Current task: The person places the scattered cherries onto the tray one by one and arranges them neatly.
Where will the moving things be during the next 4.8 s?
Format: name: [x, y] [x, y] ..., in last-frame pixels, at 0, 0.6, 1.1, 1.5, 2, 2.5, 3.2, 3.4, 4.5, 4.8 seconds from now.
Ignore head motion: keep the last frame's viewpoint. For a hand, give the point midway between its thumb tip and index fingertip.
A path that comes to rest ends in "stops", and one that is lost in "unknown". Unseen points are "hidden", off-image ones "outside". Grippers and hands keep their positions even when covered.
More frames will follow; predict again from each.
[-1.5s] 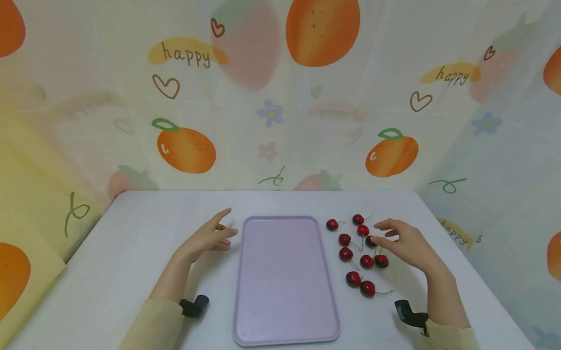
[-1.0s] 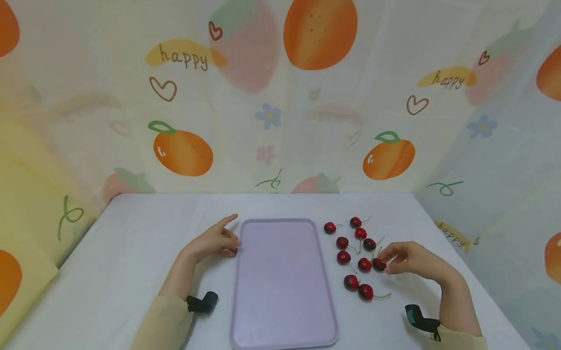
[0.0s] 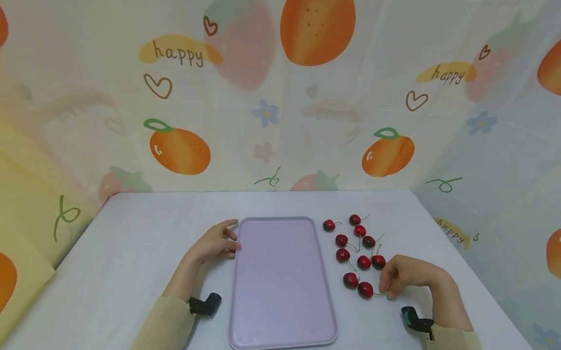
red cherry: [366, 290] [365, 289] [363, 291] [360, 288] [347, 270] [320, 251] [284, 230] [276, 227] [250, 224] [248, 228]
right hand: [378, 291] [376, 290] [374, 288] [372, 280] [361, 264] [334, 248] [296, 228] [289, 226] [261, 224] [259, 225]

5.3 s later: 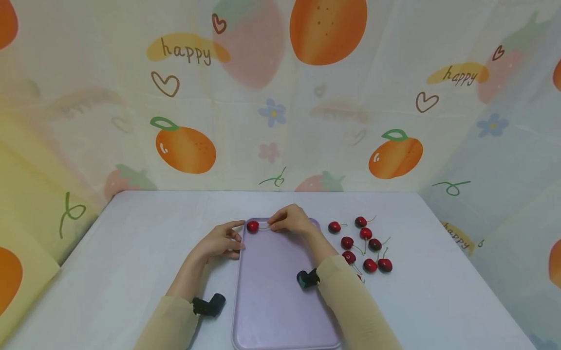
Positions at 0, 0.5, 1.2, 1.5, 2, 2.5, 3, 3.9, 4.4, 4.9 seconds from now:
right hand: [265, 225] [267, 224] [277, 215] [289, 210] [318, 211] [360, 219] [377, 233] [378, 246] stops

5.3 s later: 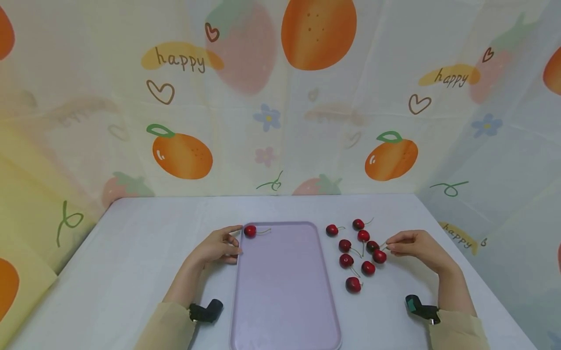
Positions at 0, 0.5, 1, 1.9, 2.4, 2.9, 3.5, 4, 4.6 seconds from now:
red cherry: [380, 257] [364, 248] [344, 237] [313, 219] [300, 207] [283, 212] [259, 229] [251, 239] [249, 247]
right hand: [381, 244] [368, 238] [351, 232] [321, 216] [308, 206] [292, 211] [268, 225] [260, 235] [257, 242]

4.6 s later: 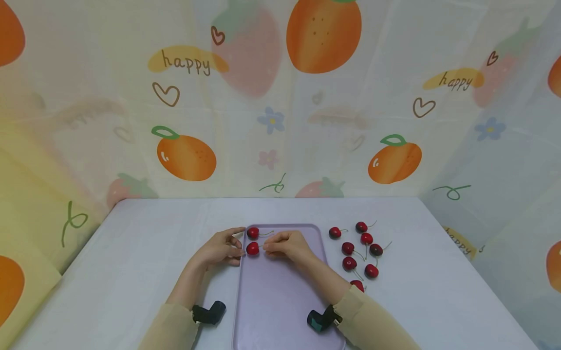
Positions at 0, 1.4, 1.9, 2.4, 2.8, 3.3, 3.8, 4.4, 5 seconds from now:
right hand: [260, 244] [260, 246] [262, 244] [274, 233] [286, 225] [310, 222] [344, 223] [375, 226] [388, 228]

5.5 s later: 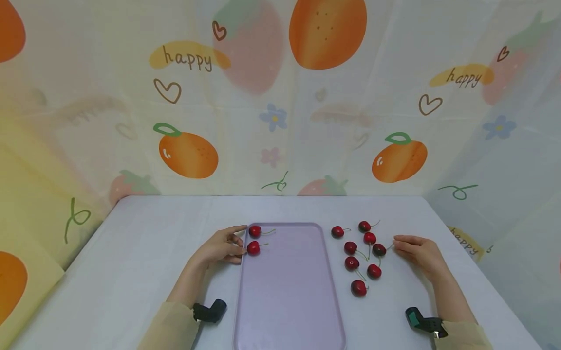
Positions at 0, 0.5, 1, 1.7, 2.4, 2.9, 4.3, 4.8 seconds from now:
dark red cherry: [379, 250] [379, 250] [378, 250] [378, 251] [376, 246] [372, 244] [338, 238] [318, 231]
right hand: [387, 238] [386, 240] [386, 241] [386, 241] [384, 235] [380, 231] [349, 220] [331, 215]

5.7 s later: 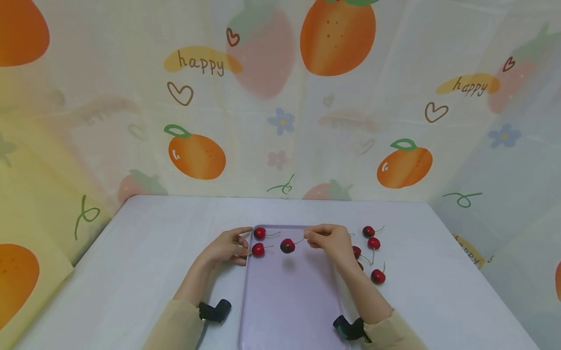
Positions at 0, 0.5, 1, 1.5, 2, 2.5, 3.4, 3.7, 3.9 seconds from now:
dark red cherry: [288, 246] [273, 258] [267, 262] [260, 267] stops
right hand: [301, 231] [286, 242] [279, 247] [273, 255] [271, 259] [271, 259] [272, 258] [274, 255] [277, 250]

